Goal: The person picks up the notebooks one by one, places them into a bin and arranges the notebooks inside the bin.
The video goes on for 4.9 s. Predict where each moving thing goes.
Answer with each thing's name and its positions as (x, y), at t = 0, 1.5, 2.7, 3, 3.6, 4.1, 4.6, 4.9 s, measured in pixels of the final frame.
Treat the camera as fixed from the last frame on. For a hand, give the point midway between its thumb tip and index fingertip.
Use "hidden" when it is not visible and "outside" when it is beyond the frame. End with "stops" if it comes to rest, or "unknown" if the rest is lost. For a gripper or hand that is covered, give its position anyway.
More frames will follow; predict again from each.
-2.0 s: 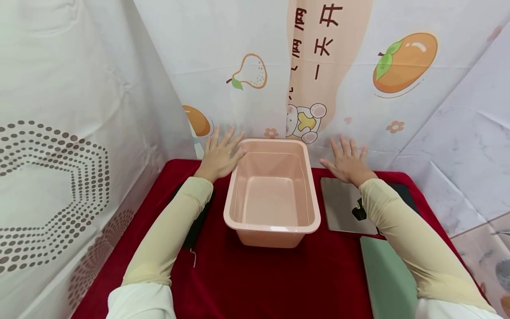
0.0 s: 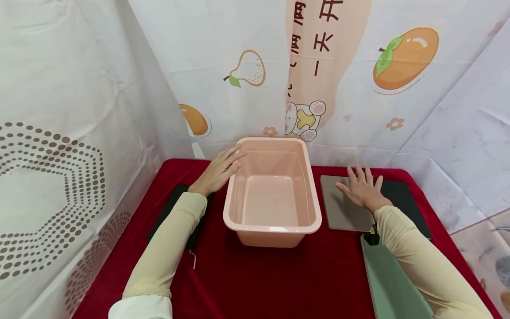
right hand: (342, 176) (353, 196) (355, 198) (354, 195) (352, 192) (358, 187) (361, 185) (364, 182)

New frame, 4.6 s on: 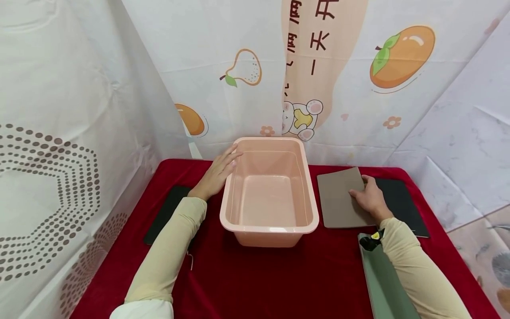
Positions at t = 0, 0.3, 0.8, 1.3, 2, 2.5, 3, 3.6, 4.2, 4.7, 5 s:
gray-brown notebook: (344, 198) (345, 197) (347, 192) (350, 186) (353, 177) (354, 169) (354, 162) (349, 153) (342, 147) (331, 143) (323, 142)
right hand: (359, 184) (361, 181) (364, 176) (367, 169) (371, 158) (373, 149) (374, 141) (367, 131) (358, 123) (349, 120) (341, 120)

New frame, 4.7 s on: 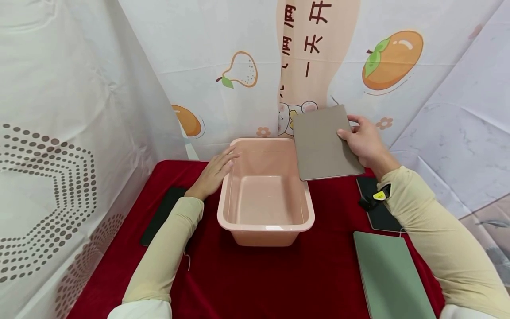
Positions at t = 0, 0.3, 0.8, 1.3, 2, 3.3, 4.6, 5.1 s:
gray-brown notebook: (325, 144) (317, 142) (304, 143) (293, 143) (277, 149) (264, 168) (255, 175) (251, 180)
right hand: (342, 120) (334, 121) (320, 121) (310, 122) (291, 125) (276, 143) (264, 154) (259, 163)

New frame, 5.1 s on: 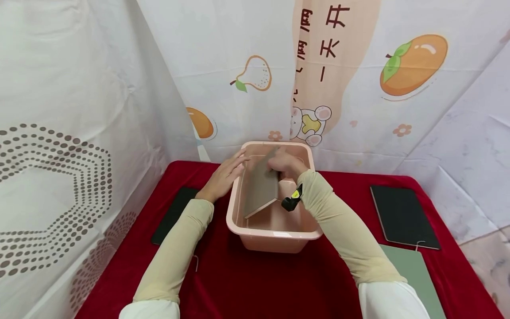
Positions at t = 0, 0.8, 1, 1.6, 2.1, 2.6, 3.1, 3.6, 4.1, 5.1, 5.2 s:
gray-brown notebook: (261, 183) (262, 187) (263, 190) (261, 193) (262, 195) (265, 197) (267, 199) (271, 205) stops
right hand: (270, 166) (273, 166) (274, 167) (274, 168) (273, 171) (270, 181) (270, 184) (260, 185) (263, 172) (264, 147) (263, 146)

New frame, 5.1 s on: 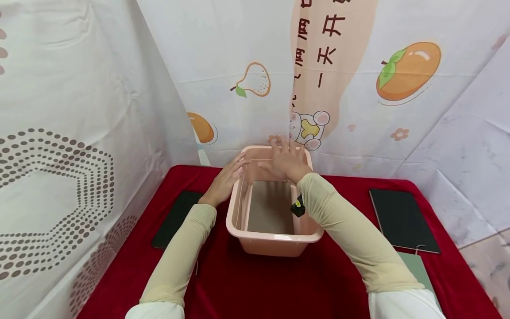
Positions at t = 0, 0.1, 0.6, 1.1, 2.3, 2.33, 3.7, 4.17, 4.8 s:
right hand: (263, 151) (263, 150) (265, 144) (273, 141) (308, 152) (308, 152) (340, 169) (353, 174) (370, 188)

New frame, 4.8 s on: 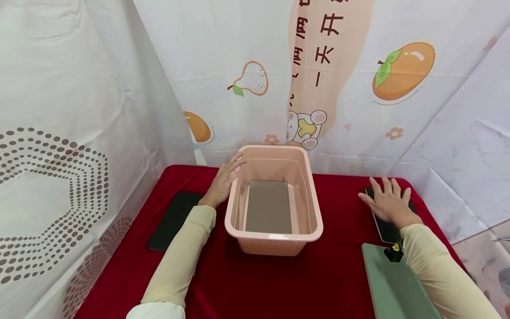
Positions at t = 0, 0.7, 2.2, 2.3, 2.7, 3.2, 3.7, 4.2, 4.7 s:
black notebook: (389, 228) (389, 228) (389, 228) (389, 228) (402, 215) (402, 215) (401, 213) stops
right hand: (367, 186) (384, 198) (406, 215) (406, 216) (406, 217) (406, 218) (410, 212) (412, 204) (411, 201)

